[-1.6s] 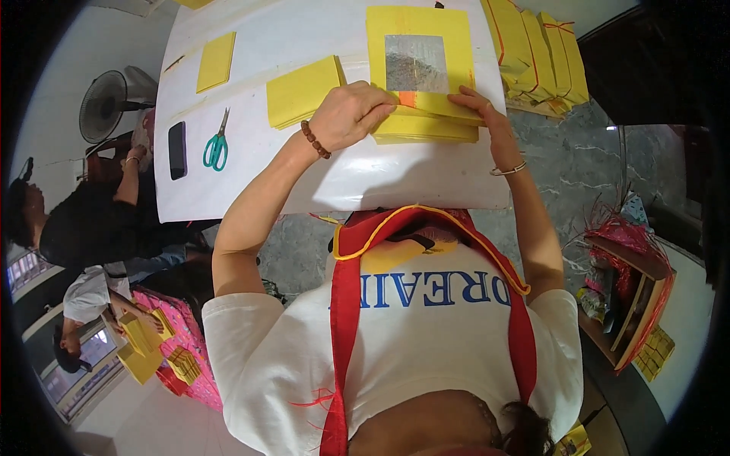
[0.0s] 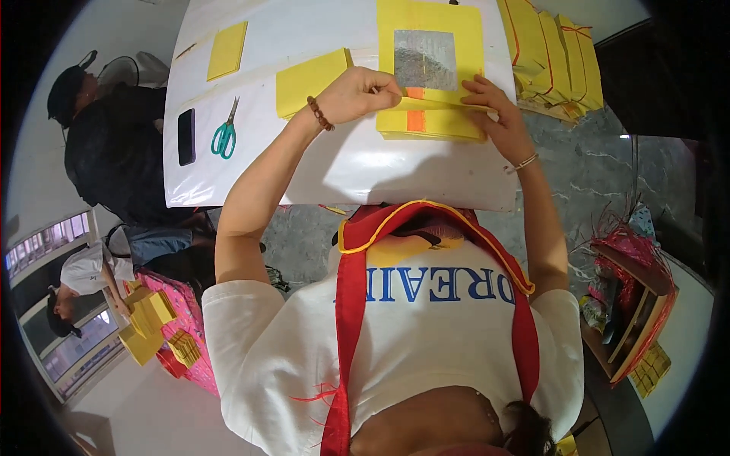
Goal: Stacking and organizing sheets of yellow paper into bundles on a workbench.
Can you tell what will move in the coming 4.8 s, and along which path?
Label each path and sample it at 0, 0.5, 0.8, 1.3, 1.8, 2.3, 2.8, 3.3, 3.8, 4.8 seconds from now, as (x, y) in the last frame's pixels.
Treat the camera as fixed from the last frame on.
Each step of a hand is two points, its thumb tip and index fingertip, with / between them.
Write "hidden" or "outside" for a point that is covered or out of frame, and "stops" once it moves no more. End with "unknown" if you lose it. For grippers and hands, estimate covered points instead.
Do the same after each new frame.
folded batch of yellow foil paper: (429, 59) (435, 97) (432, 84) (433, 74) (432, 71) (432, 67) (433, 66) (305, 72) (318, 82) (310, 79)
left hand: (395, 101)/(397, 102) (375, 110)/(403, 96) (391, 103)/(390, 96) (395, 76)/(386, 73) (391, 69)/(375, 54) (437, 126)/(447, 91) (435, 103)/(444, 78) (303, 85)/(308, 58) (322, 110)/(322, 83) (403, 124)/(410, 103)
right hand: (472, 119)/(468, 89) (476, 129)/(470, 109) (472, 121)/(472, 95) (466, 99)/(471, 78) (465, 94)/(470, 71) (462, 98)/(472, 69) (486, 75)/(482, 53) (498, 98)/(517, 70) (483, 102)/(490, 74) (481, 108)/(465, 99)

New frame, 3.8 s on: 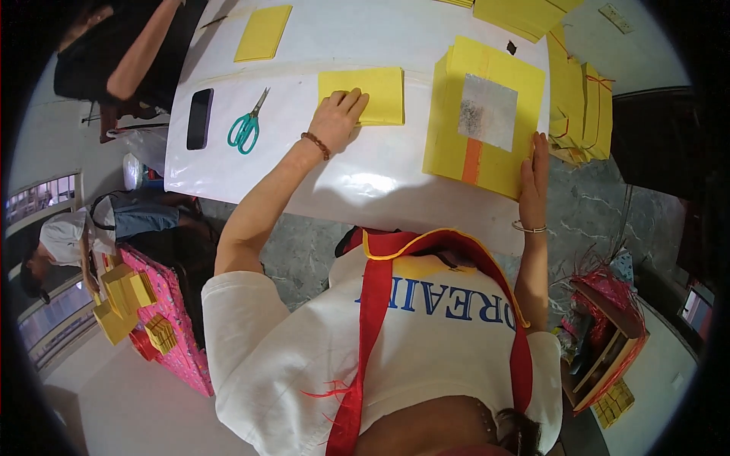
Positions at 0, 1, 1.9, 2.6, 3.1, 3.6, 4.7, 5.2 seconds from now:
folded batch of yellow foil paper: (488, 114) (487, 115) (489, 100) (515, 143) (510, 179) (510, 179) (510, 179) hidden
green woven sack of paper bundles: hidden hidden hidden (381, 362) (381, 362) (363, 367) (371, 367) (434, 373)
left hand: (358, 123)/(365, 95) (454, 169)/(465, 150) (448, 137)/(446, 135) (460, 164)/(476, 152) (468, 251)/(475, 252) (469, 362)/(464, 354) (416, 379)/(420, 371) (482, 364)/(481, 357)
right hand: (524, 160)/(535, 133) (523, 167)/(508, 152) (527, 161)/(509, 141) (486, 301)/(488, 292) (467, 332)/(476, 335) (397, 366)/(391, 361) (301, 346)/(305, 342) (355, 379)/(356, 376)

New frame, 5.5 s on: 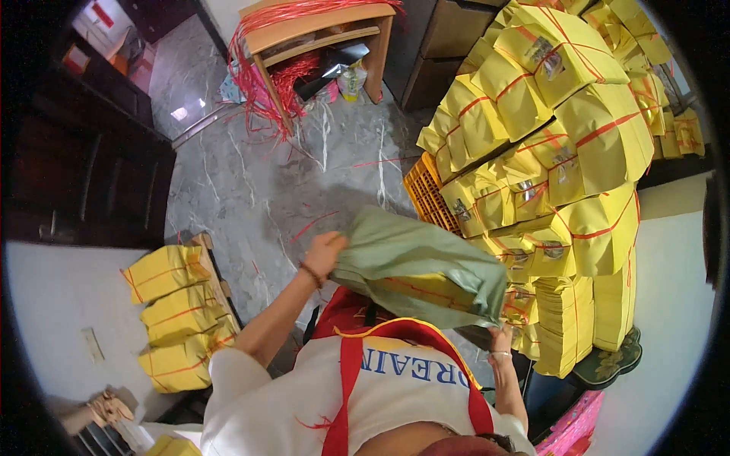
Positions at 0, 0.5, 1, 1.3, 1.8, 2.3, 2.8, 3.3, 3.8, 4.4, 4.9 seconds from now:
green woven sack of paper bundles: (416, 271) (347, 147) (336, 92) (374, 49) (434, 34) (432, 53) (433, 34) (439, 36) (436, 35) (448, 24) outside
left hand: (345, 241)/(348, 244) (223, 195)/(220, 198) (240, 145)/(245, 148) (286, 79)/(290, 83) (368, 58)/(366, 63) (383, 61)/(384, 70) (388, 38)/(388, 42) (402, 31)/(405, 41) (397, 54)/(416, 46) (409, 85)/(424, 88) (358, 207)/(362, 225)
right hand: (488, 328)/(487, 320) (429, 157)/(424, 148) (395, 74)/(394, 69) (430, 57)/(431, 51) (485, 64)/(502, 79) (458, 77)/(468, 78) (463, 65)/(472, 70) (418, 77)/(421, 92) (423, 106)/(419, 113) (336, 190)/(332, 199) (329, 259)/(330, 261)

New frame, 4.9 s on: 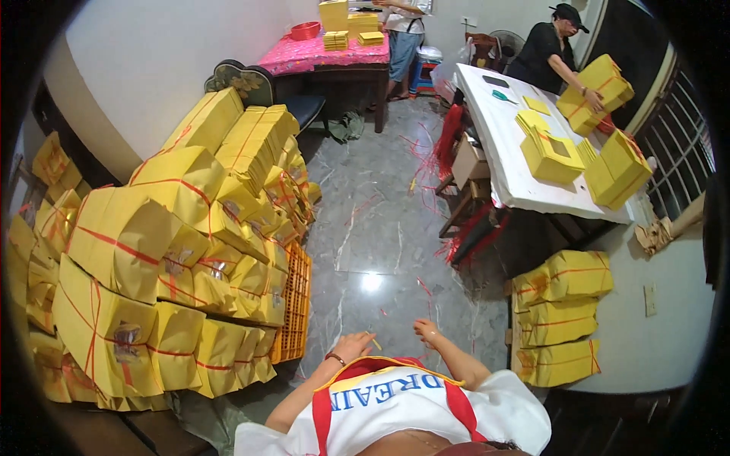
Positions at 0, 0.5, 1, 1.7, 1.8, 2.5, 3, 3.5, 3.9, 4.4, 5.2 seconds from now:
folded batch of yellow foil paper: (558, 148) (558, 148) (558, 148) (558, 148) (558, 148) (558, 148) (558, 148) (554, 157) (551, 146) (556, 127) (556, 133)
left hand: (368, 351)/(373, 336) (346, 259)/(349, 252) (450, 179)/(458, 176) (520, 135)/(535, 130) (523, 137)/(538, 134) (521, 147)/(533, 147) (527, 140)/(540, 140) (538, 147)/(539, 162) (536, 138)/(539, 154) (530, 135)/(535, 137) (537, 137)/(536, 140)
right hand: (411, 324)/(410, 322) (427, 264)/(426, 264) (512, 239)/(510, 241) (550, 226)/(548, 229) (549, 227)/(548, 230) (555, 201)/(553, 209) (564, 193)/(560, 200) (554, 192)/(549, 193) (558, 185)/(556, 189) (553, 162)/(546, 163) (558, 172)/(547, 169)

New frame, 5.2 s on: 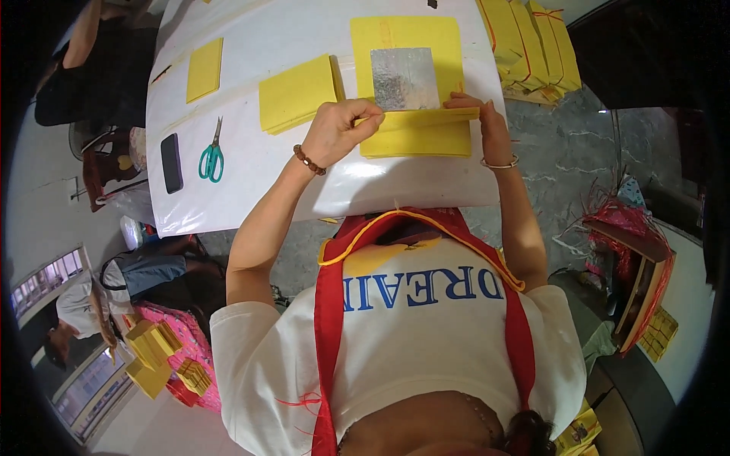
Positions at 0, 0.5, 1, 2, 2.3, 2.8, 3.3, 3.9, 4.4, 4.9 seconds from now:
folded batch of yellow foil paper: (408, 78) (408, 79) (407, 79) (401, 79) (412, 79) (422, 51) (407, 73) (406, 82) (400, 89) (407, 89)
left hand: (378, 119)/(376, 117) (386, 133)/(395, 119) (388, 160)/(402, 131) (366, 144)/(370, 122) (366, 136)/(379, 121) (363, 139)/(376, 122) (374, 144)/(378, 127) (378, 142)/(387, 108) (365, 135)/(388, 120) (372, 136)/(378, 116)
right hand: (487, 99)/(449, 104) (451, 126)/(448, 108) (452, 123)/(447, 109) (251, 154)/(227, 109) (196, 194)/(173, 167) (214, 184)/(187, 151) (403, 179)/(387, 131) (461, 151)/(460, 124) (456, 141)/(446, 113) (459, 148)/(453, 132)

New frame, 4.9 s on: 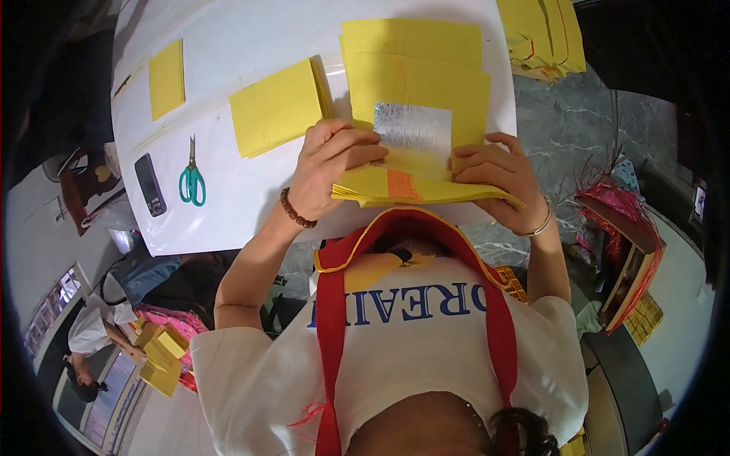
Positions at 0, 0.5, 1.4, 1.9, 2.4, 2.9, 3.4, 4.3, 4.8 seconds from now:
folded batch of yellow foil paper: (419, 139) (425, 108) (421, 104) (426, 107) (422, 115) (427, 119) (265, 103) (281, 106) (270, 130)
left hand: (371, 174)/(377, 149) (376, 135)/(372, 123) (374, 128)/(348, 85) (422, 149)/(437, 101) (437, 161)/(445, 111) (425, 147)/(455, 118) (268, 118)/(273, 89) (308, 134)/(294, 102) (385, 191)/(394, 171)
right hand: (468, 191)/(463, 173) (471, 130)/(468, 107) (460, 138)/(466, 108) (459, 131)/(466, 100) (434, 190)/(442, 145) (471, 174)/(488, 129) (447, 179)/(452, 145) (444, 185)/(447, 147) (440, 185)/(444, 149)

